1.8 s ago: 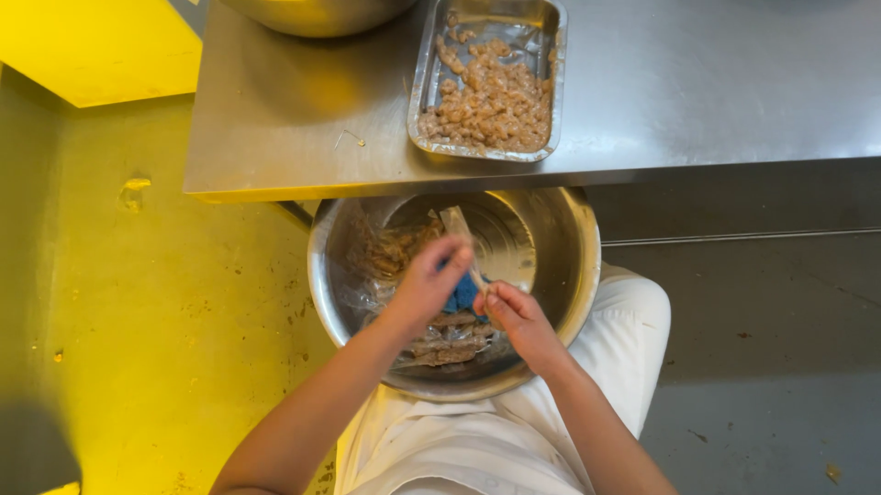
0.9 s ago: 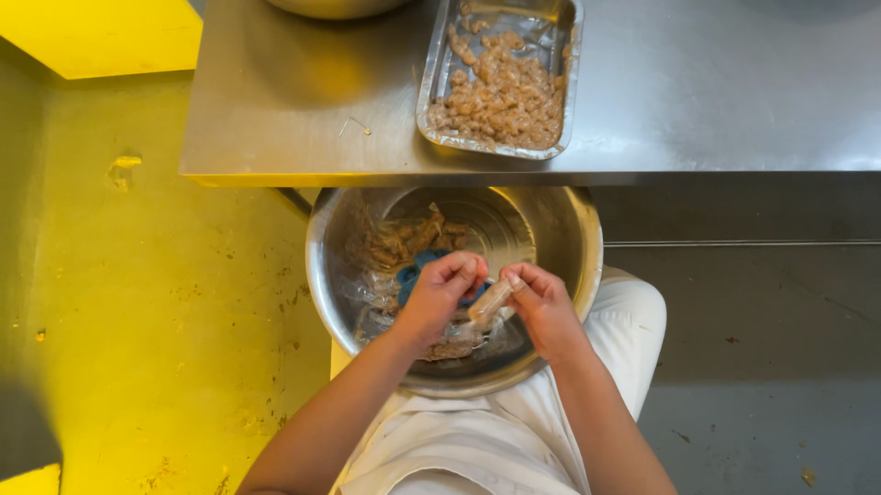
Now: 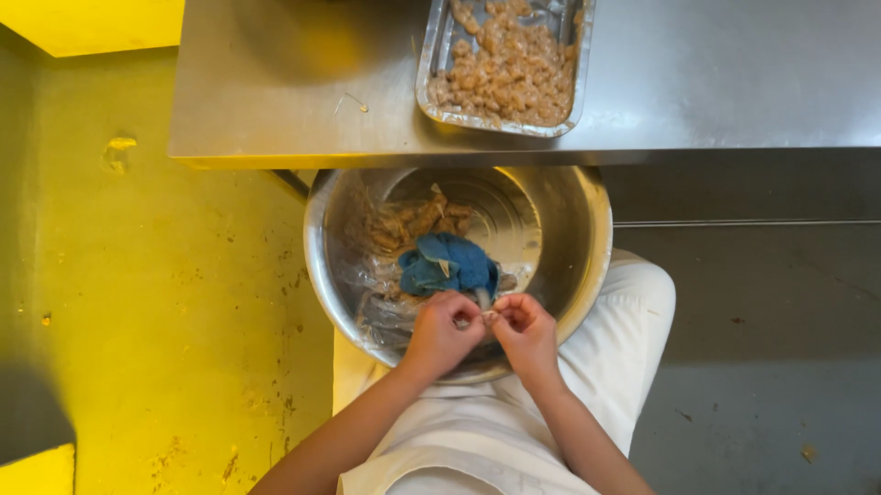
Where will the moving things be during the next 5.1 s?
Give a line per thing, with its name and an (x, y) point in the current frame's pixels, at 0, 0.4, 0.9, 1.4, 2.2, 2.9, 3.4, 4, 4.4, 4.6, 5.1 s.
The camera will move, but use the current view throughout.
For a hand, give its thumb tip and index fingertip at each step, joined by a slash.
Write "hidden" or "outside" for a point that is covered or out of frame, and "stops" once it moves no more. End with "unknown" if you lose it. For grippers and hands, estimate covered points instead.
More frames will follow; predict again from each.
blue cloth: (449, 265) (449, 265) (458, 287) (489, 256) (426, 214) stops
small sausage in clear casing: (487, 313) (488, 322) (509, 317) (498, 260) outside hidden hidden hidden hidden hidden hidden
small sausage in clear casing: hidden hidden hidden hidden (474, 314) (490, 314) (502, 315) (513, 291) (496, 276) (493, 281) (495, 293)
thin pin with yellow head: (357, 102) (357, 102) (357, 102) (357, 102) (357, 102) (357, 102) (357, 102) (357, 102) (357, 102) (357, 102) (358, 120)
left hand: (483, 326)/(480, 322) (483, 324)/(488, 323) (475, 276)/(475, 266) (482, 229)/(481, 229) outside (487, 213)/(504, 228) (454, 236)/(463, 219) (503, 247)/(510, 248) (506, 260)/(518, 283) (471, 234)/(482, 256) (358, 166)/(352, 118)
right hand: (491, 318)/(493, 308) (495, 327)/(490, 325) (514, 290)/(506, 287) (490, 255)/(486, 256) (503, 321)/(492, 315) (502, 268)/(491, 269) (501, 285)/(490, 298) (517, 290)/(504, 296) (495, 290)/(485, 269) (494, 289)/(482, 294) (496, 293)/(482, 298)

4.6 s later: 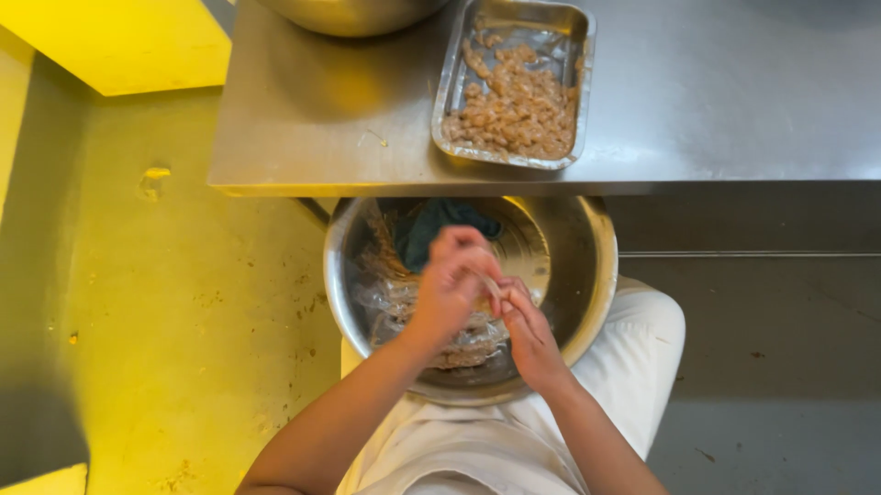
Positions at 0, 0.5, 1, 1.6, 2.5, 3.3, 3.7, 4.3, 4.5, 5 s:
blue cloth: (440, 227) (440, 227) (440, 227) (440, 227) (440, 227) (440, 227) (453, 232) (437, 257) (432, 261) (412, 247)
small sausage in clear casing: (500, 300) (503, 313) (494, 306) (514, 311) (502, 323) (498, 324) (499, 324) (454, 281) (479, 263) outside
thin pin with yellow head: (377, 138) (377, 150) (500, 284) (370, 132) (314, 115) stops
left hand: (480, 254)/(489, 276) (375, 192)/(372, 149) (485, 280)/(486, 281) (371, 134)/(376, 132) (497, 325)/(498, 315) (496, 319)/(499, 313) (457, 253)/(457, 245) (429, 236)/(427, 242) (445, 245)/(423, 212) (391, 121)/(350, 44)
right hand: (502, 308)/(490, 313) (504, 312)/(490, 318) (519, 282)/(516, 280) (513, 297)/(504, 310) (503, 326)/(501, 319) (499, 321)/(494, 312) (504, 295)/(495, 292) (455, 277)/(449, 279) (478, 255)/(469, 255) (499, 337)/(499, 320)

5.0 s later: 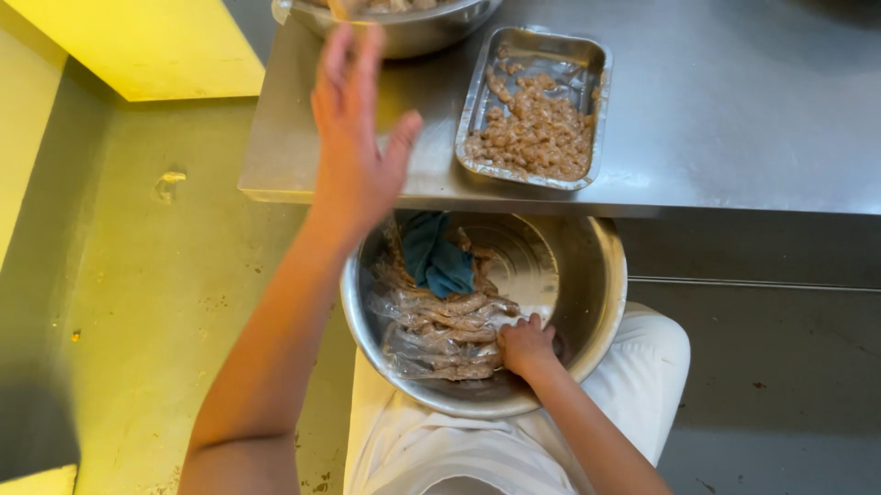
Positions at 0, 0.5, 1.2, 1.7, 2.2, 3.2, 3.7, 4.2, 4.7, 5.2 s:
small sausage in clear casing: (485, 334) (510, 331) (512, 322) (504, 359) (514, 338) (523, 306) (520, 320) (519, 310) (509, 331) (504, 333)
thin pin with yellow head: (345, 124) (345, 124) (345, 124) (345, 124) (338, 127) (372, 139) (388, 145) stops
left hand: (425, 132)/(393, 61) (498, 278)/(508, 282) (512, 296)/(523, 300) (471, 251)/(480, 276) (357, 153)/(346, 142) (531, 290)/(536, 285) (386, 153)/(388, 137) (514, 316)/(514, 333) (502, 333)/(504, 328) (497, 338)/(502, 330)
right hand: (506, 349)/(507, 333) (510, 354)/(510, 322) (516, 303)/(505, 297) (504, 339)/(490, 344) (514, 333)/(502, 341) (536, 290)/(537, 283) (529, 299)/(521, 304) (530, 298)/(525, 298) (508, 333)/(504, 331) (501, 335)/(506, 326)

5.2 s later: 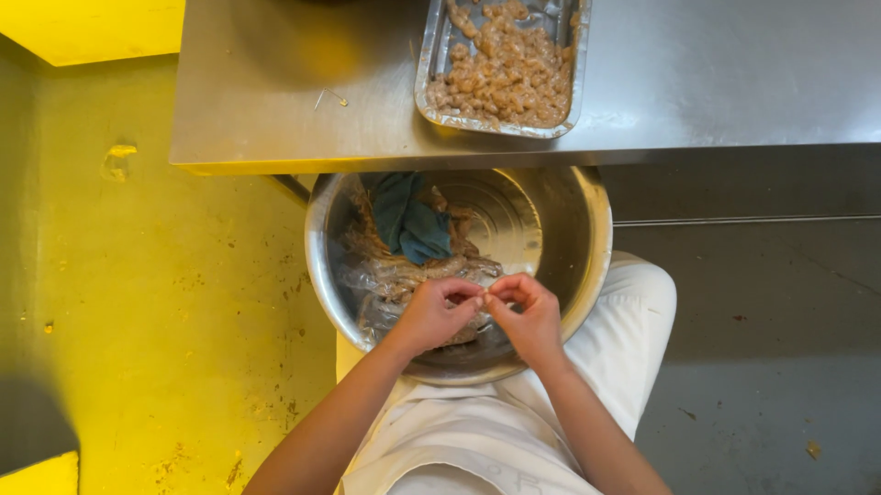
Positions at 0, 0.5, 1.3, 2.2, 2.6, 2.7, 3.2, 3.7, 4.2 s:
small sausage in clear casing: (486, 300) (479, 301) (490, 235) hidden hidden hidden hidden hidden hidden
small sausage in clear casing: hidden hidden hidden (481, 283) (496, 298) (500, 283) (485, 327) (491, 298) (661, 308)
left hand: (478, 306)/(483, 297) (448, 251)/(453, 233) (401, 190)/(407, 183) (460, 285)/(459, 303) (503, 260)/(505, 252) (503, 249)/(509, 246) (454, 217)/(457, 225) (490, 296)/(492, 286) (475, 102)/(486, 105)
right hand: (483, 302)/(488, 292) (480, 275)/(470, 273) (490, 214)/(479, 219) (490, 270)/(494, 262) (502, 281)/(489, 264) (504, 262)/(492, 254) (495, 299)/(480, 300) (490, 293)/(489, 299) (650, 285)/(633, 295)

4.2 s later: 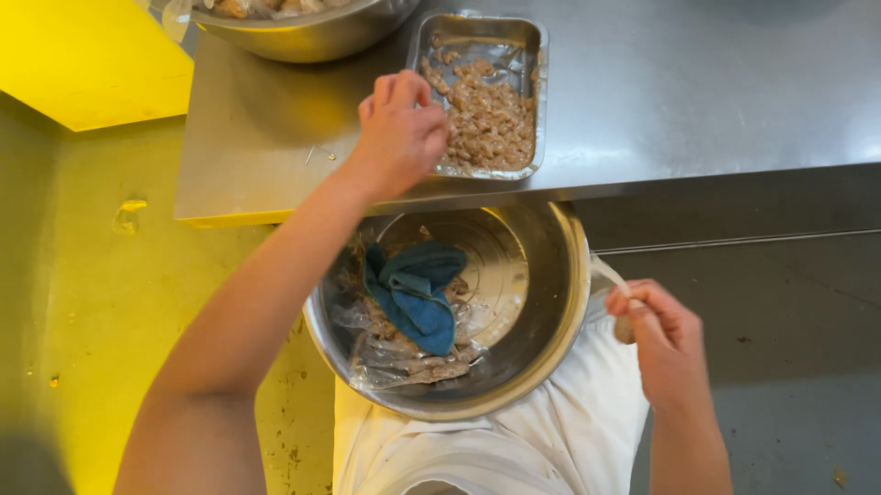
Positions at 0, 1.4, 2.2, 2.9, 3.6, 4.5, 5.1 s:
blue cloth: (414, 292) (414, 292) (414, 292) (414, 292) (414, 292) (418, 275) (383, 258)
small sausage in clear casing: (626, 326) (449, 321) (463, 297) (480, 323) (464, 332) (446, 283) (390, 265)
left hand: (440, 147)/(451, 148) (327, 197)/(326, 162) (423, 250)/(431, 256) (474, 322)/(471, 321) (460, 332)/(462, 330) (436, 264)/(433, 264) (385, 268)/(394, 255)
right hand: (615, 304)/(600, 314) (471, 309)/(467, 302) (488, 285)/(488, 280) (484, 320)/(483, 312) (467, 330)/(464, 323) (446, 287)/(443, 288) (427, 309)/(419, 294)

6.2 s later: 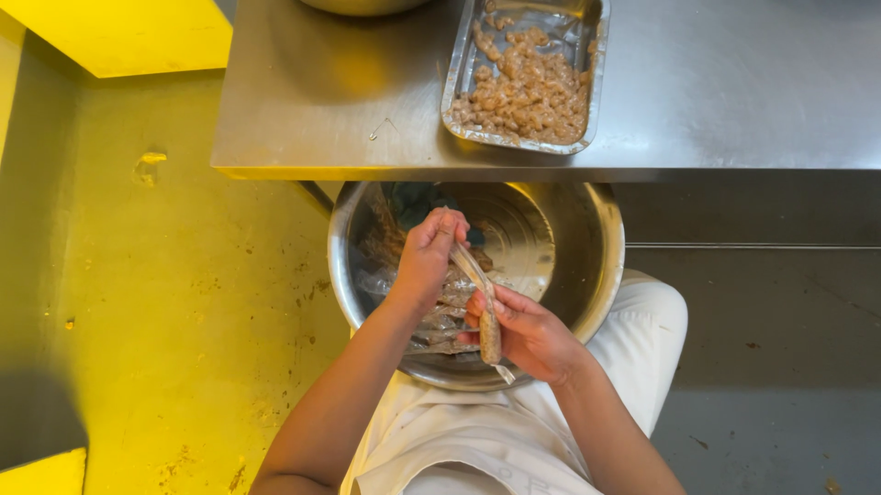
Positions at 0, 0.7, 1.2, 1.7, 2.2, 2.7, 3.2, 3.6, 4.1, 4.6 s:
small sausage in clear casing: (490, 334) (515, 305) (591, 292) (508, 272) (479, 312) (502, 264) (508, 275) (513, 292) (494, 307) (491, 308)
thin pin with yellow head: (376, 131) (376, 131) (376, 131) (376, 131) (427, 171) (483, 216) (416, 157) (369, 116) stops
left hand: (449, 210)/(461, 238) (511, 303)/(506, 295) (489, 171)/(515, 119) (494, 261)/(503, 279) (401, 169)/(398, 124) (463, 223)/(476, 212) (400, 129)/(403, 124) (506, 295)/(508, 291) (489, 312)/(490, 301) (478, 250)/(480, 248)
right hand: (491, 304)/(477, 307) (519, 301)/(516, 305) (603, 286)/(591, 287) (525, 259)/(520, 258) (505, 299)/(501, 295) (537, 256)/(532, 257) (538, 270)/(536, 268) (516, 289)/(513, 286) (496, 306)/(504, 294) (491, 285)/(483, 281)

